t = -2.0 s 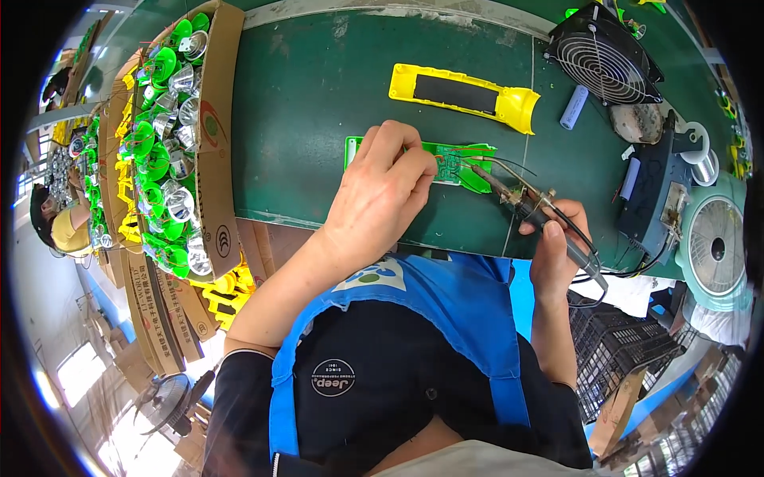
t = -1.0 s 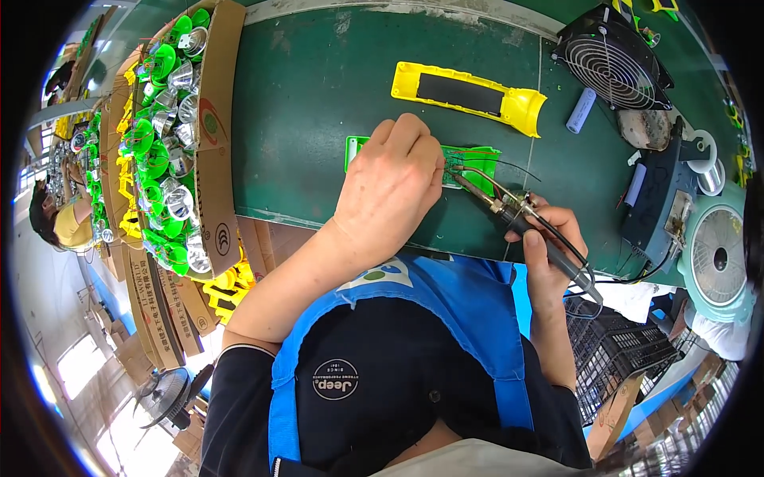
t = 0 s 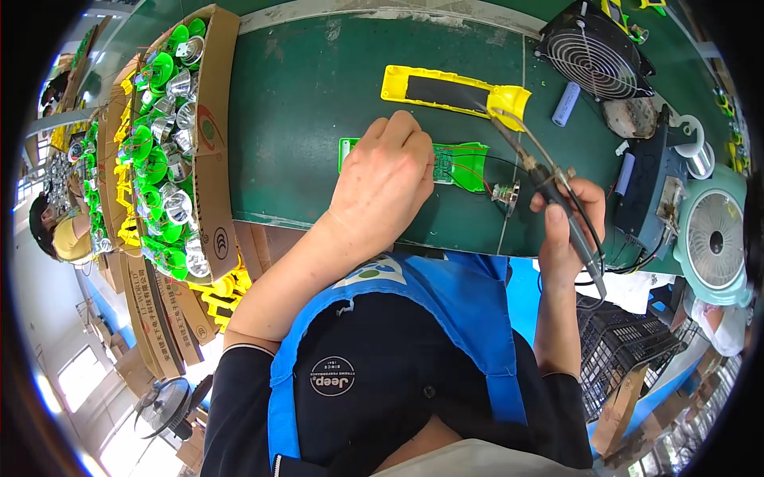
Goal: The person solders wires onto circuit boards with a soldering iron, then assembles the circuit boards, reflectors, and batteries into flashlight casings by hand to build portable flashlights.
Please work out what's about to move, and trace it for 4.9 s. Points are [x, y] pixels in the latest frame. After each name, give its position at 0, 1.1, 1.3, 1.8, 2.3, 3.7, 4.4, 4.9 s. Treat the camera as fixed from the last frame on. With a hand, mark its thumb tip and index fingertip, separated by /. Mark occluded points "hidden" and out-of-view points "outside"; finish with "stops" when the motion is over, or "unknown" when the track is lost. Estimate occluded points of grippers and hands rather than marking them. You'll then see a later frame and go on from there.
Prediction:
soldering iron: [552, 193] [539, 158] [525, 147] [513, 142] [511, 146] [549, 162] [575, 161] [569, 167]
green casing with circuit board and reflector: [437, 163] [454, 188] stops
yellow casing with solar panel: [454, 94] [453, 131] [450, 129] [448, 129] [447, 133] [474, 141] [471, 148] [480, 155]
left hand: [419, 162]/[420, 158] [399, 117]/[401, 115] [408, 111]/[405, 111] [408, 106]/[401, 110] [404, 110]/[402, 113] [433, 160]/[439, 151] [460, 151]/[462, 148] [455, 151]/[458, 147]
right hand: [551, 204]/[563, 185] [530, 154]/[534, 143] [525, 137]/[521, 132] [509, 131]/[508, 129] [506, 136]/[508, 133] [556, 163]/[556, 149] [589, 166]/[575, 151] [558, 160]/[558, 152]

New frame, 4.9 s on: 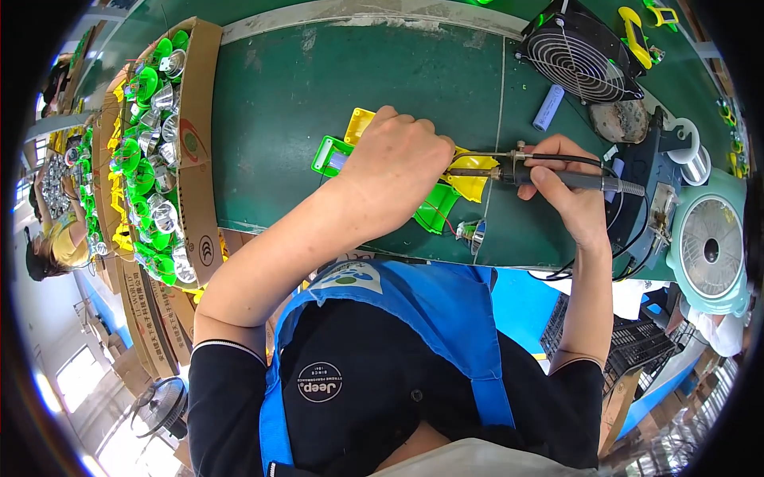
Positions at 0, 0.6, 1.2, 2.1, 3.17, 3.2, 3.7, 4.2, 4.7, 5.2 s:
soldering iron: [543, 178] [560, 188] [501, 182] [522, 226] [501, 229] [502, 229] [542, 221] [547, 228] [540, 217] [568, 228]
green casing with circuit board and reflector: [427, 203] [427, 203] [427, 203] [383, 221] [393, 208] [393, 208] [386, 201] [378, 197] outside outside
yellow casing with solar panel: [451, 165] [455, 166] [439, 168] [415, 154] [415, 154] [415, 154] [415, 154] [365, 160] outside outside
left hand: [421, 163]/[425, 159] [416, 164]/[426, 155] [410, 163]/[406, 158] [365, 220]/[369, 217] [371, 203]/[373, 202] [372, 202]/[373, 201] [379, 152]/[385, 137] [323, 198]/[312, 170] outside [90, 253]/[81, 242]
right hand: [531, 170]/[532, 162] [563, 200]/[567, 177] [498, 193]/[509, 169] [535, 237]/[528, 209] [500, 224]/[501, 210] [507, 227]/[508, 210] [560, 233]/[550, 210] [578, 244]/[566, 222] [558, 229]/[548, 207] [553, 248]/[561, 218]

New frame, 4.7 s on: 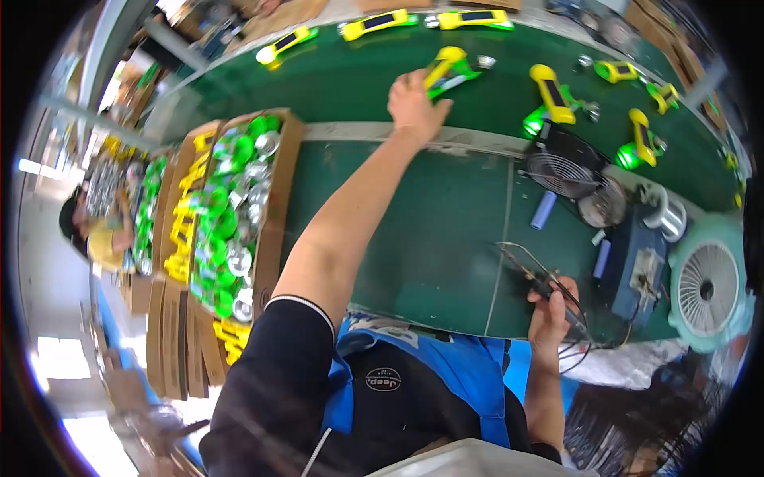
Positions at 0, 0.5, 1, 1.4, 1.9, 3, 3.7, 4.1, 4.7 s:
soldering iron: [547, 290] [569, 303] [569, 311] [541, 269] [539, 269] [566, 296] [457, 279] [483, 250] [571, 329]
green casing with circuit board and reflector: [452, 81] [467, 94] stops
yellow casing with solar panel: [441, 68] [453, 78] stops
bunch of yellow casings: hidden [190, 191] [247, 121] [219, 137] [162, 117] [466, 184] [484, 179] stops
green casing with circuit board and reflector: hidden hidden hidden hidden hidden hidden [207, 205] [195, 194] [447, 283]
left hand: [448, 107]/[431, 76] [162, 220]/[157, 205] [224, 153]/[236, 109] [221, 148]/[223, 112] [166, 133]/[143, 113] [440, 248]/[458, 231] [201, 209]/[200, 186] [200, 200]/[195, 175] [439, 295]/[458, 268]
right hand: [558, 297]/[553, 284] [556, 317]/[564, 297] [563, 330]/[574, 314] [550, 271]/[548, 261] [554, 281]/[550, 266] [582, 311]/[575, 294] [468, 293]/[475, 269] [498, 268]/[496, 242] [580, 353]/[580, 329]

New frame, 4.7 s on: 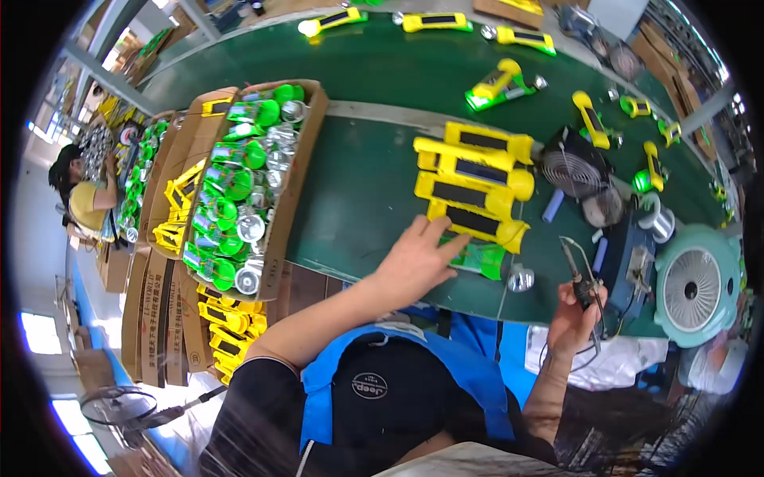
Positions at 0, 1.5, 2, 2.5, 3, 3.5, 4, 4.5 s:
soldering iron: [583, 290] [522, 283] [551, 271] [552, 240] [512, 239] stops
green casing with circuit board and reflector: [468, 255] [472, 244] [473, 243] [427, 250] stops
yellow casing with solar panel: [475, 223] [475, 223] [475, 223] [475, 223] [472, 229] [477, 239] stops
left hand: [449, 274]/[467, 244] [462, 244]/[463, 239] [462, 240]/[463, 236] [465, 247]/[467, 227] [435, 222]/[432, 221] [445, 212]/[443, 211] stops
right hand: [595, 311]/[590, 289] [525, 284]/[531, 279] [555, 278]/[562, 267] [549, 255]/[563, 237] [497, 241]/[507, 223] [518, 234]/[515, 233] [519, 231]/[517, 232] [512, 236]/[512, 234]

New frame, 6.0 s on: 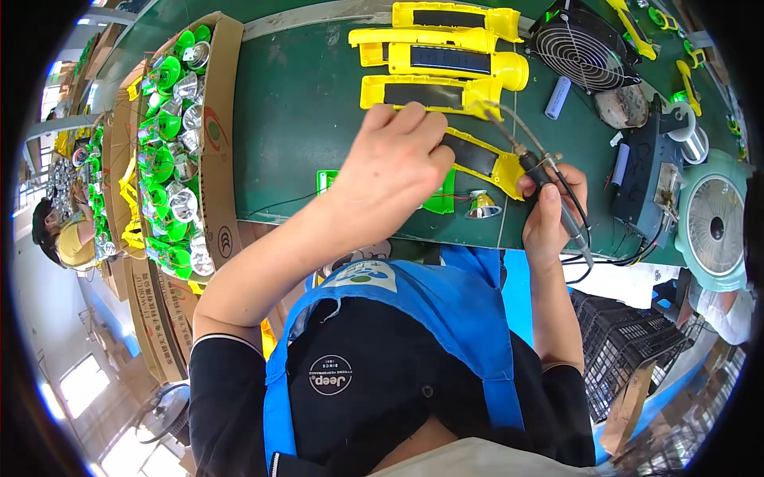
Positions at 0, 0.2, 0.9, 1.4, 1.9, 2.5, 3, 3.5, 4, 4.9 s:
soldering iron: [541, 176] [555, 175] [529, 174] [560, 196] [551, 193] [604, 175] [546, 186] [511, 195] [518, 237] [518, 230]
green casing with circuit board and reflector: [432, 193] [432, 193] [432, 193] [432, 193] [432, 193] [432, 193] [432, 193] [394, 206] [420, 218] [422, 215]
yellow casing with solar panel: [473, 156] [475, 160] [467, 173] [469, 179] [470, 182] [504, 148] [465, 146] [430, 164] stops
left hand: [431, 178]/[431, 168] [424, 180]/[429, 172] [455, 178]/[461, 173] [449, 180]/[450, 176] [448, 179]/[449, 175] [503, 140]/[496, 138] [483, 154]/[476, 152] [331, 200]/[335, 179] [395, 219]/[399, 217] [398, 210]/[401, 208]
right hand: [550, 186]/[552, 170] [560, 187]/[567, 170] [539, 183]/[538, 163] [568, 186]/[558, 181] [544, 188]/[543, 181] [598, 193]/[604, 179] [534, 178]/[549, 156] [508, 207]/[521, 182] [521, 231]/[520, 221] [526, 229]/[527, 213]

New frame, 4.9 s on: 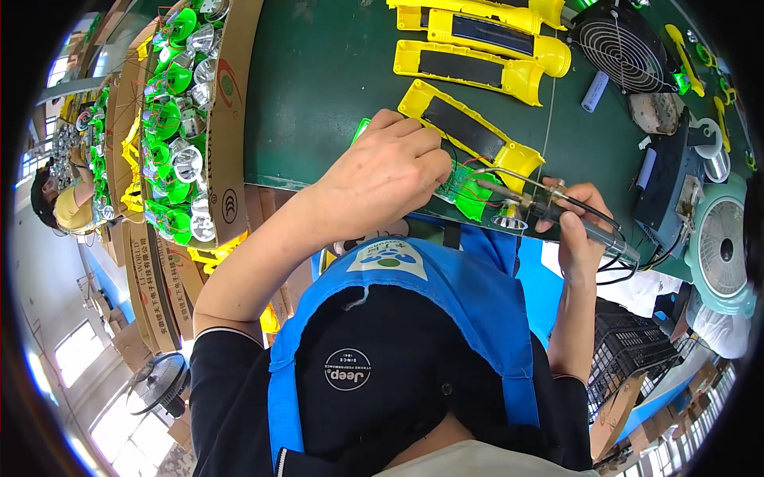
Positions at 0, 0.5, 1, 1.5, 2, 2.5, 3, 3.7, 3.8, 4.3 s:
soldering iron: [552, 212] [612, 152] [571, 141] [593, 151] [562, 174] [543, 145] [619, 206] [571, 214] [560, 210] [554, 209]
green casing with circuit board and reflector: [454, 185] [448, 168] [405, 219] outside outside outside outside hidden hidden hidden
yellow casing with solar panel: [468, 131] [485, 122] [391, 183] outside outside outside outside hidden hidden hidden
yellow casing with solar panel: [467, 69] [467, 69] [473, 94] [487, 108] [483, 121] [480, 104] [483, 75] stops
green casing with circuit board and reflector: hidden hidden hidden hidden [137, 63] [129, 64] [464, 206] [483, 148] stops
left hand: [427, 177]/[433, 175] [449, 117]/[458, 93] [353, 221]/[341, 192] outside [110, 92]/[110, 84] [129, 79]/[121, 51] [399, 210]/[412, 169] [468, 148]/[474, 138] [463, 152]/[470, 145] [460, 147]/[463, 141]
right hand: [561, 213]/[561, 196] [605, 169]/[609, 141] [557, 139]/[574, 115] [577, 150]/[592, 127] [546, 196]/[575, 157] [529, 158]/[551, 123] [607, 202]/[622, 180] [582, 214]/[579, 203] [567, 208]/[569, 200] [555, 206]/[561, 199]

